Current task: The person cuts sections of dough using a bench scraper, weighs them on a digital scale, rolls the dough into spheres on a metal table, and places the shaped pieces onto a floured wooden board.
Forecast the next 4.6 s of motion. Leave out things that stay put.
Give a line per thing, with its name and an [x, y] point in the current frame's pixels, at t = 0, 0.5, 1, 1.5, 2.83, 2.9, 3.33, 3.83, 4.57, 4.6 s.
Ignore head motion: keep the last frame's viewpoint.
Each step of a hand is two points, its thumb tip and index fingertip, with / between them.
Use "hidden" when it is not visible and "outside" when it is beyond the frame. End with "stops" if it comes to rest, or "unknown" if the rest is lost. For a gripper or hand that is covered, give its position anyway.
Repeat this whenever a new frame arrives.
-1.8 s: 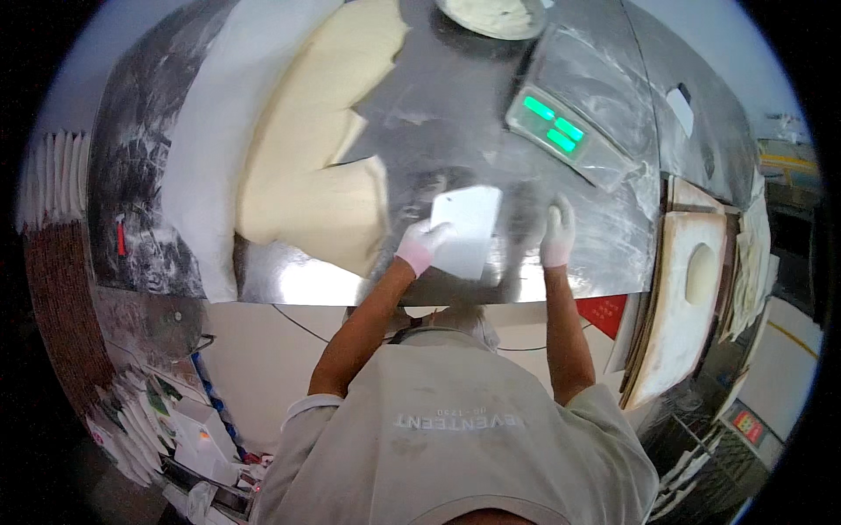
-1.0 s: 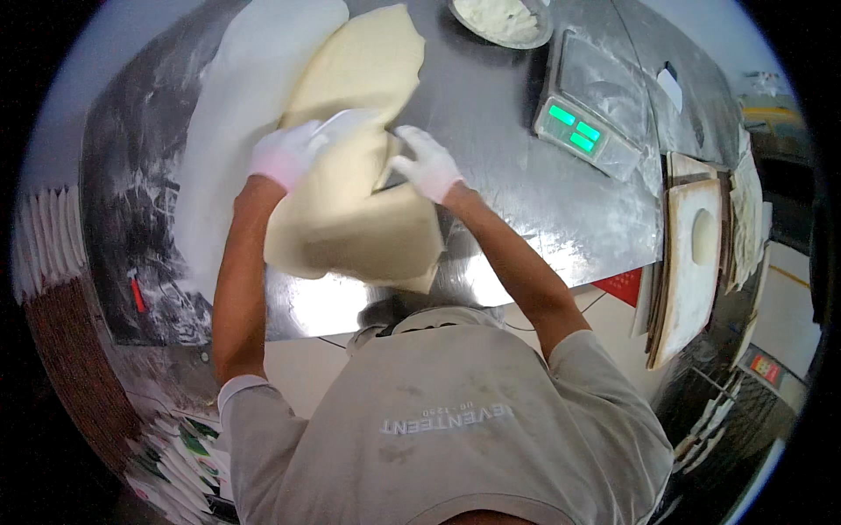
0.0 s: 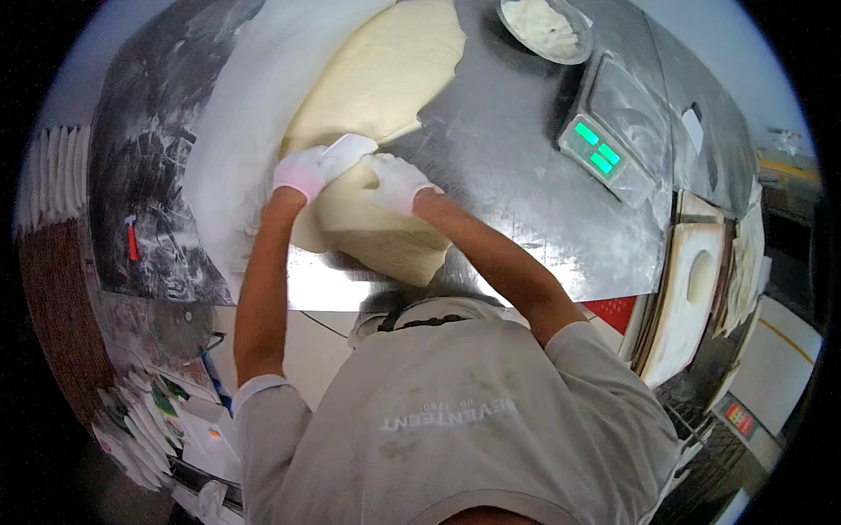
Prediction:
white plastic bench scraper: [346, 152] [421, 174] [389, 208] [404, 255] [669, 67] [658, 72] [476, 214] [523, 197] [654, 169] [652, 166]
large cut dough portion: [384, 234] [426, 250] [420, 246] [458, 255] [628, 131] stops
left hand: [317, 163]/[306, 161] [378, 190]/[380, 183] [363, 231]/[363, 225] [382, 274]/[379, 265] [649, 65]/[652, 54] [636, 69]/[634, 53] [460, 207]/[447, 201] [510, 193]/[493, 188] [642, 154]/[635, 149] [639, 151]/[633, 146]
right hand: [347, 189]/[351, 161] [446, 260]/[446, 236] [416, 246]/[418, 223] [476, 254]/[489, 210] [642, 128]/[649, 117] [645, 133]/[649, 121] [607, 242]/[621, 234] [651, 166]/[661, 163] [634, 195]/[630, 186] [634, 195]/[631, 187]

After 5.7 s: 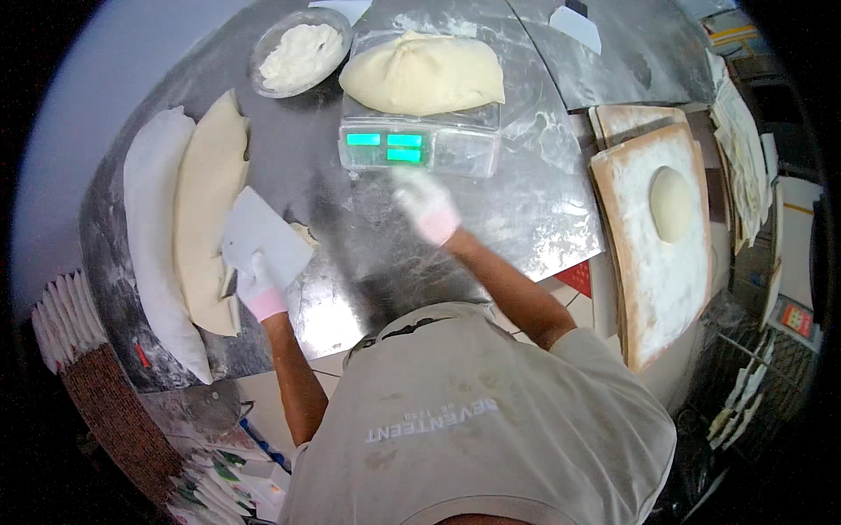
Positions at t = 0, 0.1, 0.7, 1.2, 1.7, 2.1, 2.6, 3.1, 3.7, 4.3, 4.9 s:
white plastic bench scraper: [265, 238] [292, 229] [496, 98] [485, 141] [308, 265] [326, 298] [326, 255] [336, 211] [248, 109] [271, 59] [327, 110]
small dough scrap: hidden hidden hidden [501, 135] [429, 202] [257, 178] stops
left hand: [240, 252]/[236, 248] [262, 237]/[259, 233] [461, 109]/[445, 105] [457, 126]/[445, 126] [285, 273]/[285, 269] [307, 318]/[310, 296] [301, 275]/[304, 255] [318, 235]/[320, 200] [216, 118]/[210, 123] [249, 59]/[245, 64] [291, 110]/[294, 112]
right hand: [382, 194]/[380, 168] [457, 145]/[461, 122] [495, 108]/[488, 101] [484, 131]/[484, 118] [406, 219]/[404, 202] [344, 246]/[344, 224] [464, 250]/[467, 233] [531, 200]/[530, 187] [505, 138]/[516, 122] [502, 143]/[513, 125] [487, 75]/[476, 70]

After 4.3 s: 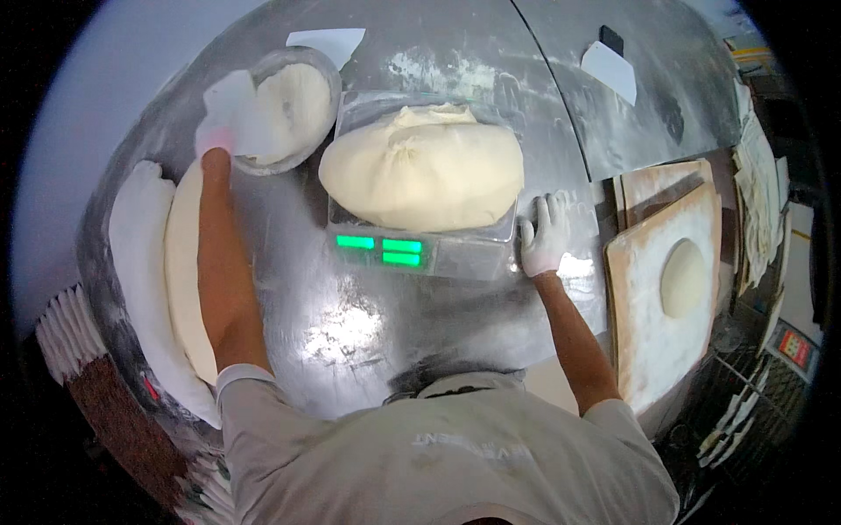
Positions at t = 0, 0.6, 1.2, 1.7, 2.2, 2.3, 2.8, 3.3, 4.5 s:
white plastic bench scraper: [239, 115] [304, 203] [293, 202] [283, 201] [302, 222] [286, 234] [318, 190] [404, 346] [331, 339]
large cut dough portion: [422, 169] [424, 161] [584, 247] [480, 366] [480, 366] [480, 366] [480, 366] [480, 366] [490, 367]
left hand: [213, 117]/[211, 120] [263, 210]/[267, 205] [513, 248]/[518, 229] [238, 234]/[234, 220] [257, 232]/[258, 217] [239, 254]/[242, 237] [259, 192]/[262, 176] [369, 370]/[375, 357] [476, 383]/[485, 368]
right hand: [511, 221]/[526, 200] [504, 156]/[489, 139] [618, 252]/[593, 219] [522, 328]/[542, 305] [528, 366]/[546, 350] [517, 361]/[535, 343] [516, 362]/[536, 345] [426, 371]/[422, 361] [490, 378]/[484, 359]

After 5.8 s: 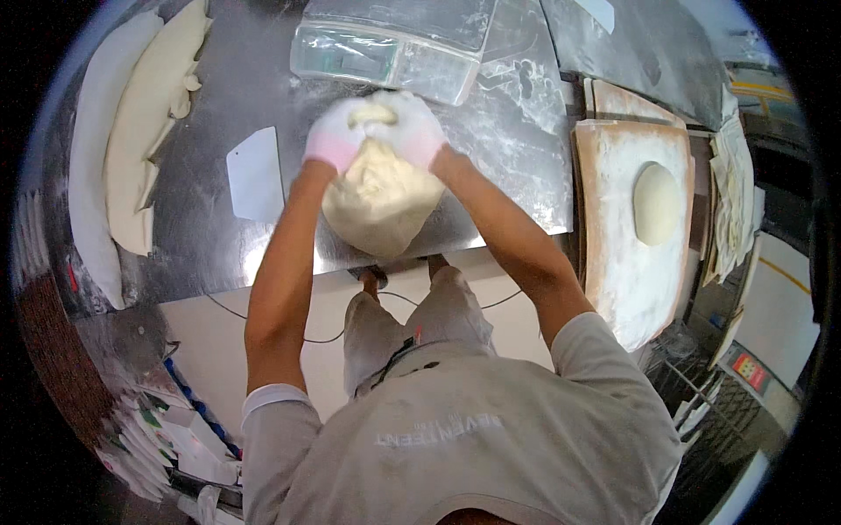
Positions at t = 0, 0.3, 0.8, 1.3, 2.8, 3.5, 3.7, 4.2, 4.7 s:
large cut dough portion: [381, 190] [386, 221] [383, 184] [385, 167] [399, 181] [458, 174] [527, 208] [508, 182] [501, 194]
digital scale: [394, 37] [394, 37] [394, 37] [394, 37] [394, 37] [394, 37] [394, 37] [410, 35] [430, 18]
left hand: [351, 138]/[347, 119] [358, 278]/[360, 260] [351, 174]/[354, 136] [322, 120]/[305, 100] [358, 124]/[346, 93] [429, 148]/[447, 133] [490, 172]/[516, 164] [379, 78]/[373, 72] [461, 127]/[451, 109]
right hand: [355, 134]/[363, 104] [382, 252]/[378, 235] [373, 171]/[376, 125] [347, 121]/[346, 86] [371, 123]/[374, 90] [445, 180]/[450, 160] [494, 205]/[511, 162] [481, 207]/[501, 169] [484, 147]/[496, 120]

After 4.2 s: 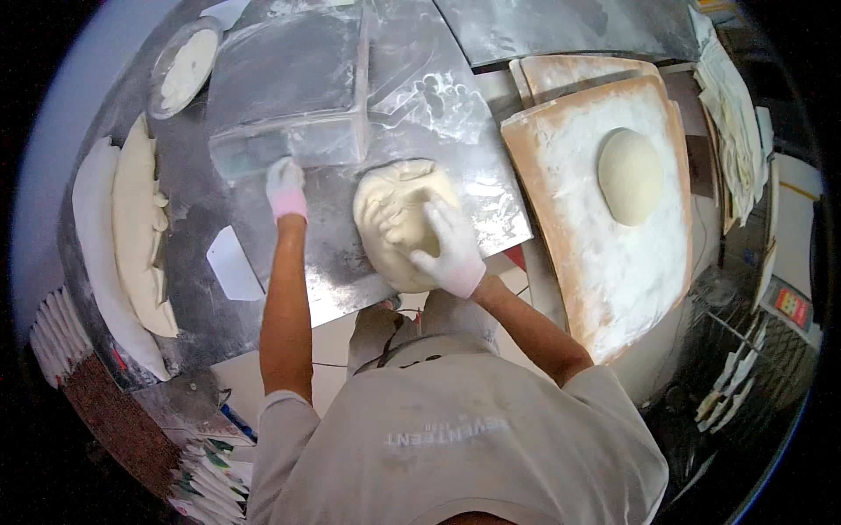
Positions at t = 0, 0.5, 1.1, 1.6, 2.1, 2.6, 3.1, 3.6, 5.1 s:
large cut dough portion: [405, 223] [415, 229] [408, 222] [348, 186] [355, 183] [337, 150] [345, 213] [358, 231] [356, 229]
digital scale: [292, 98] [303, 74] stops
left hand: [274, 160]/[271, 152] [365, 170]/[353, 154] [390, 243]/[399, 217] [329, 180]/[315, 149] [305, 132]/[300, 119] [337, 176]/[338, 154] [323, 220]/[309, 194] [314, 190]/[311, 181] [343, 249]/[339, 232]
right hand: [402, 245]/[412, 200] [394, 181]/[400, 147] [415, 251]/[410, 225] [340, 204]/[336, 166] [299, 143]/[305, 121] [345, 187]/[348, 164] [331, 222]/[322, 184] [304, 190]/[303, 175] [337, 250]/[328, 225]

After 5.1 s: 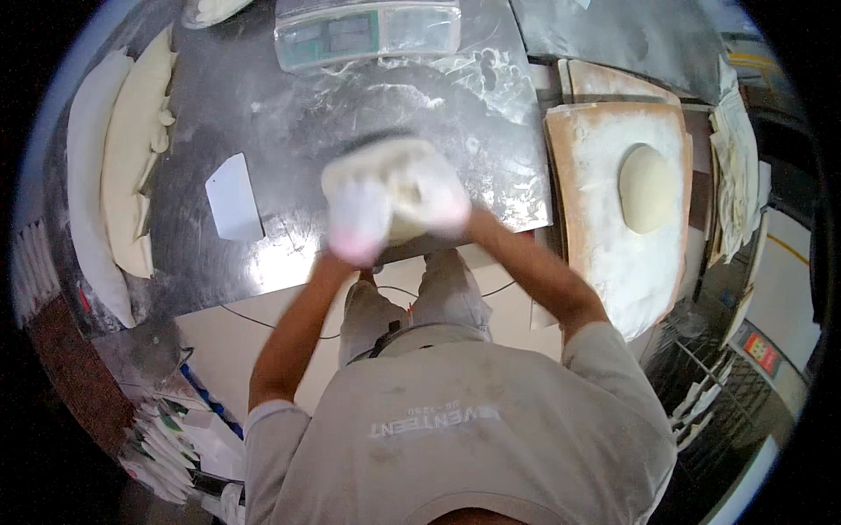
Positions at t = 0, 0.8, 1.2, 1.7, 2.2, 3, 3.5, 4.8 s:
large cut dough portion: [392, 184] [388, 163] [385, 169] [383, 174] [384, 163] [389, 217] [389, 163] [385, 100]
left hand: [369, 204]/[367, 185] [365, 151]/[361, 116] [367, 105]/[357, 81] [361, 208]/[374, 190] [359, 154]/[357, 119] [367, 255]/[376, 242] [366, 136]/[378, 103] [335, 104]/[342, 80]
right hand: [372, 199]/[366, 171] [358, 160]/[361, 121] [378, 100]/[384, 73] [377, 206]/[381, 178] [365, 179]/[365, 138] [386, 267]/[380, 246] [378, 160]/[385, 123] [405, 107]/[393, 80]

